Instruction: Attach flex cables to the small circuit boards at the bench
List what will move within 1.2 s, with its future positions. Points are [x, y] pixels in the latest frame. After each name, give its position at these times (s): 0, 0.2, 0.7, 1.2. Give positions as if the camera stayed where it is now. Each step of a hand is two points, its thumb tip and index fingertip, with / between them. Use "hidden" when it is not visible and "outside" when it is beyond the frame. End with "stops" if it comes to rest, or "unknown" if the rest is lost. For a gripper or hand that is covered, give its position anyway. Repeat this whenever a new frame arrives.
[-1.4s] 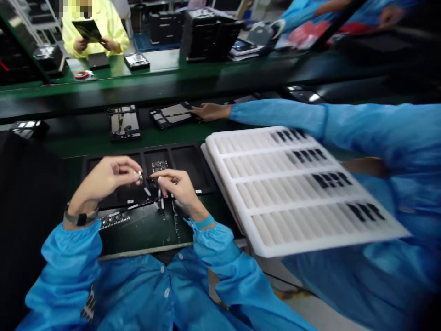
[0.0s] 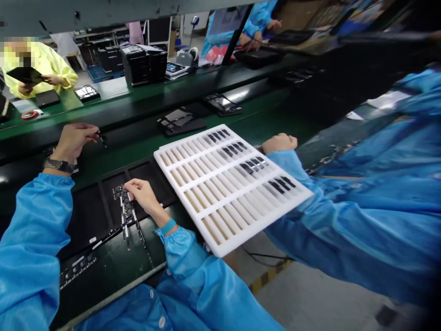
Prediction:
small circuit board with flex cable: [99, 137] [105, 149] [49, 181] [29, 190]
left hand: [99, 130]/[96, 129] [104, 145]/[101, 143] [47, 179]/[44, 177] [14, 192]/[6, 192]

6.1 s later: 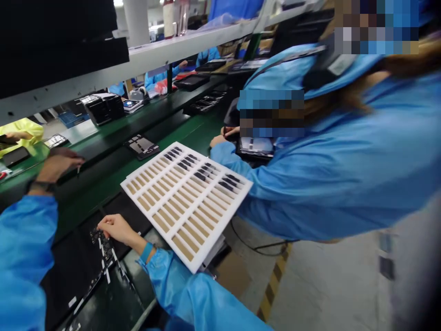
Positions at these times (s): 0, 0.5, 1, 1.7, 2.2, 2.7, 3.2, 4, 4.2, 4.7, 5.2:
small circuit board with flex cable: hidden hidden hidden outside outside outside outside outside outside outside [49, 318]
left hand: [88, 156]/[78, 157] [141, 154]/[139, 153] unknown
right hand: [97, 229]/[99, 231] [95, 224]/[95, 228] [104, 228]/[102, 223] [100, 240]/[105, 235] [99, 243]/[101, 234] [95, 246]/[105, 235] [93, 236]/[104, 239] [98, 246]/[106, 242] [98, 248]/[105, 244] [97, 247]/[104, 242] [92, 253]/[102, 248]

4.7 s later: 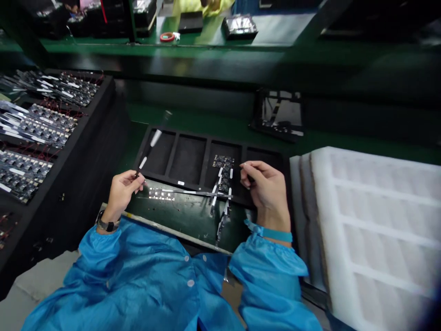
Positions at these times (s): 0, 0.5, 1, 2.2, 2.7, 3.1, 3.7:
small circuit board with flex cable: [137, 175] [184, 172] [198, 182] [197, 187] [199, 176] [200, 172] [194, 113]
left hand: [147, 177]/[145, 183] [194, 176]/[190, 166] [202, 182]/[199, 179] [202, 185]/[197, 184] [209, 177]/[198, 175] [209, 173]/[199, 170] [206, 118]/[199, 104]
right hand: [239, 166]/[240, 168] [252, 169]/[249, 172] [201, 184]/[201, 187] [196, 187]/[199, 190] [203, 177]/[203, 179] [207, 169]/[207, 173] [268, 154]/[266, 148]

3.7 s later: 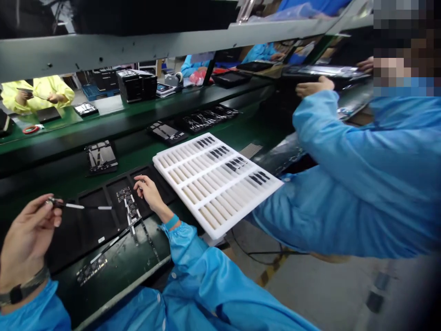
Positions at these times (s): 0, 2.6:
black foam tray of cabled boards: [209, 117] [190, 110]
left hand: [65, 201]/[55, 196] [167, 111]/[166, 108]

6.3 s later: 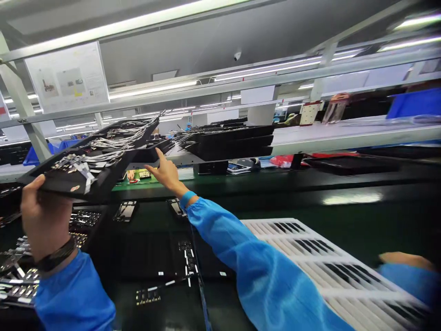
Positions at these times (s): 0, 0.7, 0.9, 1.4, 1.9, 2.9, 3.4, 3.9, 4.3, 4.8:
black foam tray of cabled boards: hidden [139, 146] [140, 148] [144, 147] [144, 146] [174, 116] [240, 112] [242, 127] hidden hidden
right hand: [145, 166]/[156, 149] [151, 154]/[158, 144] [154, 154]/[160, 144] [159, 149]/[166, 143] [161, 140]/[164, 141] [200, 112]/[206, 113] [272, 113]/[283, 117] [300, 128]/[294, 131] [207, 214]/[208, 221] [202, 258]/[204, 264]

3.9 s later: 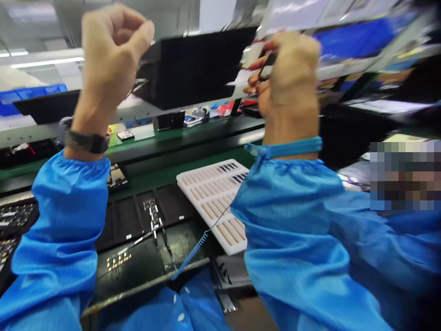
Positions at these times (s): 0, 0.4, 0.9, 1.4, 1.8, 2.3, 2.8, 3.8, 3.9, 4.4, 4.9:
small circuit board with flex cable: [118, 259] [118, 259] [118, 259] [118, 259] [108, 268] [108, 268] [92, 265] [120, 223] [125, 227] [132, 225] [133, 225]
left hand: [145, 38]/[148, 40] [114, 234]/[114, 228] [115, 272]/[114, 259] [115, 267]/[114, 259] [106, 273]/[107, 263] [107, 279]/[99, 281] [103, 263]/[101, 270] [121, 227]/[125, 223] [126, 230]/[132, 224] [135, 223]/[136, 223] [136, 222]/[138, 222]
right hand: [261, 51]/[257, 54] [165, 175]/[166, 182] [164, 212]/[166, 216] [151, 195]/[153, 199] [153, 198]/[154, 201] [151, 199]/[153, 202] [150, 201]/[152, 202] [145, 212]/[148, 217] [143, 216]/[146, 221] [139, 219]/[144, 226] [141, 219]/[145, 225]

